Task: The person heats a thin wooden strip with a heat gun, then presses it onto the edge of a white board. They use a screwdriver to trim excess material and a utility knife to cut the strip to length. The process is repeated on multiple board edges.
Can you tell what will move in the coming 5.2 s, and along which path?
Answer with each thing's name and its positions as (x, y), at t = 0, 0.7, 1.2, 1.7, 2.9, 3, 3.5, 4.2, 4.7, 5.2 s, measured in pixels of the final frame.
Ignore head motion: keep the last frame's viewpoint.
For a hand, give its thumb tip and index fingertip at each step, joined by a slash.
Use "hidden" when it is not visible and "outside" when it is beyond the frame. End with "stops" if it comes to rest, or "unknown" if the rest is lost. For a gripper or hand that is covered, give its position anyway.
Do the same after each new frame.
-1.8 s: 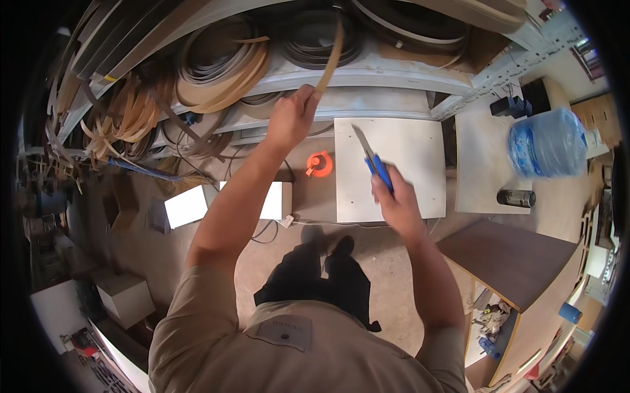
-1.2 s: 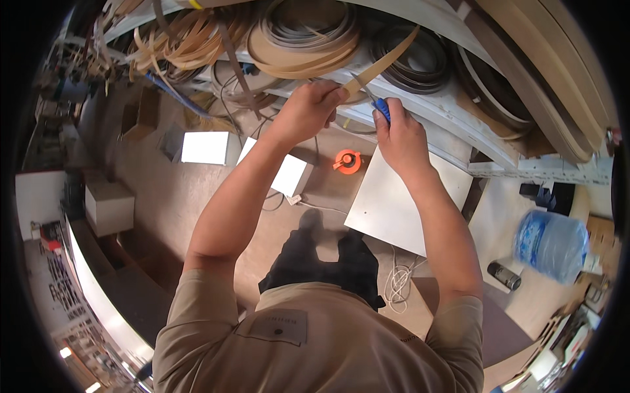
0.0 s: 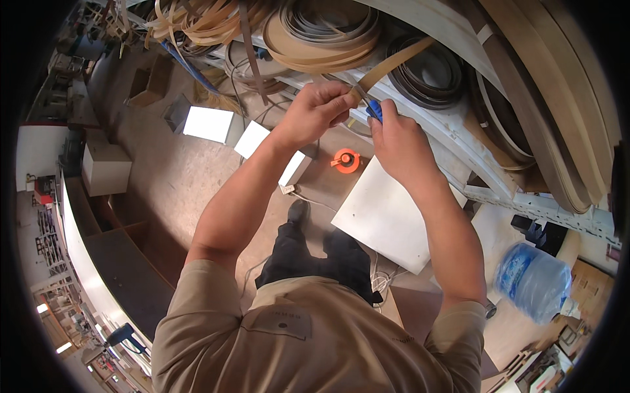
tan edge banding strip: (391, 63) (375, 71) (358, 102) (359, 105) (280, 202) hidden hidden hidden hidden hidden
blue-handled utility knife: (371, 106) (394, 143) (386, 60) (375, 59) (418, 125) (421, 178) (338, 354) hidden hidden hidden
left hand: (350, 93)/(352, 107) (330, 105)/(333, 114) (335, 120)/(342, 115) (350, 108)/(355, 107) (297, 170)/(298, 180) (306, 162)/(305, 172) (274, 205)/(273, 207) (277, 267)/(275, 267) (279, 240)/(276, 240) (271, 243)/(270, 243)
right hand: (372, 121)/(385, 117) (383, 140)/(395, 126) (363, 72)/(379, 69) (357, 68)/(368, 71) (414, 131)/(423, 113) (410, 177)/(423, 169) (341, 350)/(338, 353) (407, 358)/(418, 362) (292, 213)/(290, 206) (256, 201)/(259, 201)

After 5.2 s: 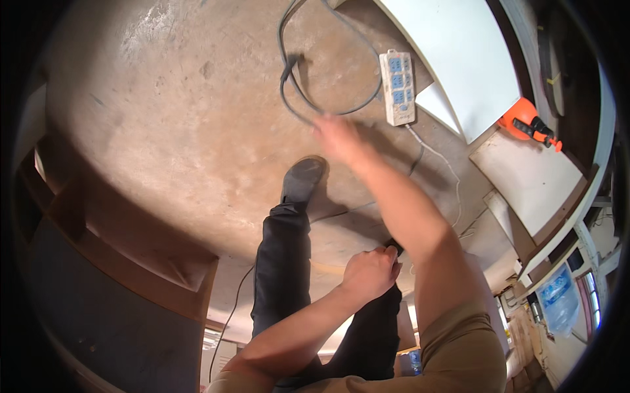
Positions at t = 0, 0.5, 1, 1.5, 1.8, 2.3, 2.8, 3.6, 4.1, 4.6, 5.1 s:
tan edge banding strip: hidden (332, 273) (335, 273) (338, 275) (340, 274) (344, 276) (349, 278) (355, 279) stops
power cord with black plug: (289, 65) (372, 124) (408, 127) (412, 85) (409, 72) (414, 67) (407, 97) (406, 100) (408, 102) (404, 101) (401, 97)
left hand: (394, 267)/(385, 261) (394, 290)/(385, 283) (397, 290)/(389, 283) (401, 292)/(393, 285) (402, 294)/(396, 285) (408, 295)/(400, 288) (412, 293)/(403, 287) (415, 296)/(408, 291) (414, 298)/(411, 293) (414, 299)/(413, 295) (416, 294)/(410, 288)
right hand: (313, 131)/(319, 128) (381, 180)/(378, 168) (424, 138)/(414, 144) (413, 103)/(409, 108) (415, 86)/(414, 94) (425, 71)/(425, 67) (422, 106)/(423, 108) (422, 111)/(422, 103) (424, 118)/(421, 105) (419, 110)/(417, 98) (414, 106)/(411, 98)

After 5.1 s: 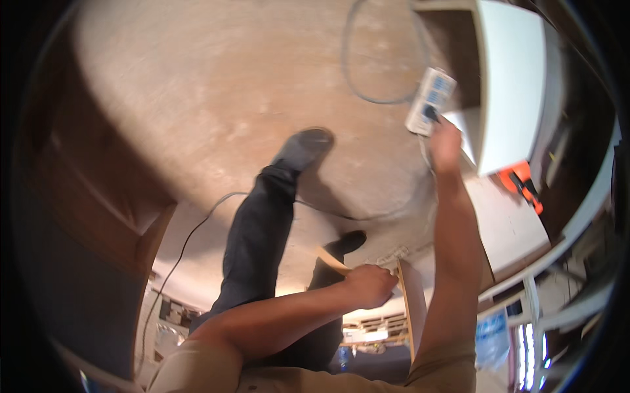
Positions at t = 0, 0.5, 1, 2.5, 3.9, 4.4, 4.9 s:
tan edge banding strip: (335, 263) (347, 239) outside hidden hidden hidden hidden
left hand: (389, 295)/(383, 287) (375, 281)/(376, 277) outside (112, 358)/(110, 359) (111, 355)/(109, 355) stops
right hand: (439, 126)/(438, 117) (409, 233)/(402, 227) outside/(268, 392) unknown

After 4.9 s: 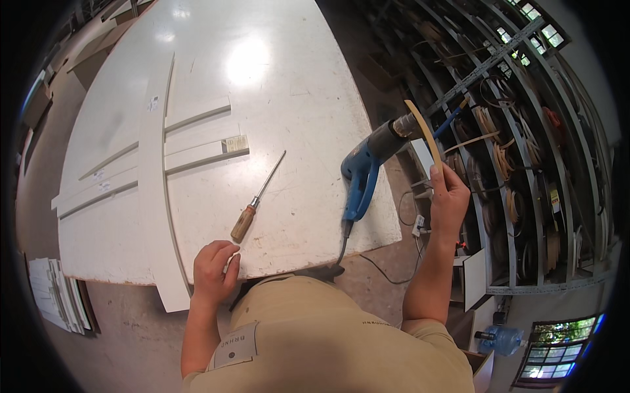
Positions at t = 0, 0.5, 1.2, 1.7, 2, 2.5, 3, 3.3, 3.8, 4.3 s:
tan edge banding strip: (429, 137) (431, 139) (435, 140) (430, 129) (437, 134) (428, 171) (371, 236) (340, 276) (261, 301) (259, 299)
right hand: (433, 166)/(437, 160) (434, 168)/(439, 162) (440, 169)/(442, 164) (437, 156)/(436, 153) (443, 159)/(423, 157) (434, 200)/(406, 195) (383, 261)/(352, 262) (356, 293)/(327, 295) (279, 333)/(279, 329) (276, 322)/(276, 329)

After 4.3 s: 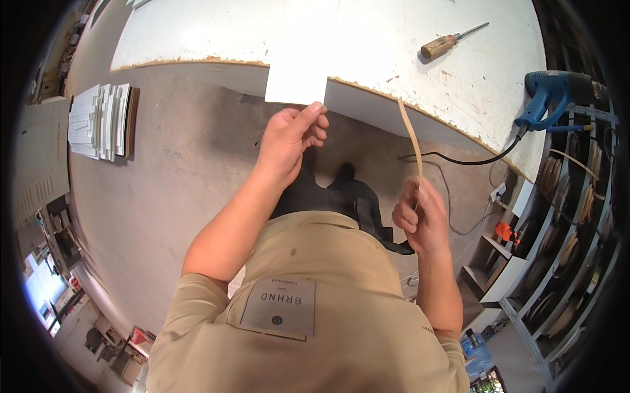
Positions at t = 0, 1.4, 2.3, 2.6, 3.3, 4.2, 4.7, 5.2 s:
tan edge banding strip: (414, 144) (350, 130) (331, 134) (325, 133) (335, 135) (329, 134) (326, 134) (324, 137)
left hand: (315, 105)/(324, 114) (292, 111)/(296, 118) (286, 116)/(288, 128) (286, 117)/(290, 124) (287, 117)/(294, 123) stops
right hand: (421, 186)/(410, 195) (392, 162)/(381, 146) (369, 174)/(363, 149) (363, 173)/(356, 149) (370, 177)/(362, 153) (368, 175)/(360, 150) (363, 175)/(354, 148) (363, 176)/(353, 149)

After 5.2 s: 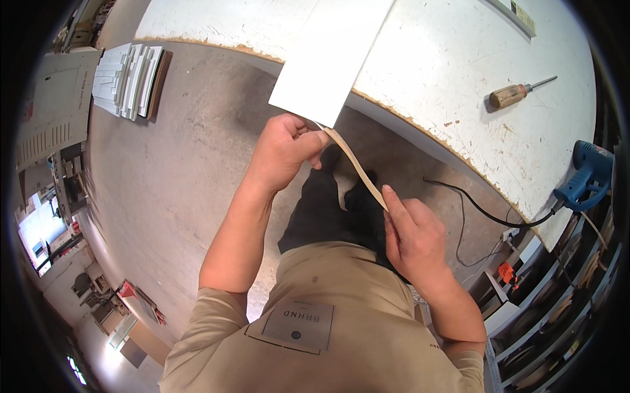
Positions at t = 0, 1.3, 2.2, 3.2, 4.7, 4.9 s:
tan edge banding strip: (357, 165) (354, 162) (343, 169) (341, 168) (327, 192) (330, 193)
left hand: (323, 134)/(329, 137) (322, 133)/(331, 136) (316, 136)/(326, 137) (303, 135)/(300, 95) (335, 127)/(352, 117) (345, 126)/(359, 121)
right hand: (389, 216)/(387, 188) (390, 211)/(385, 183) (386, 213)/(377, 187) (388, 212)/(382, 185) (346, 240)/(347, 205) (344, 238)/(349, 203)

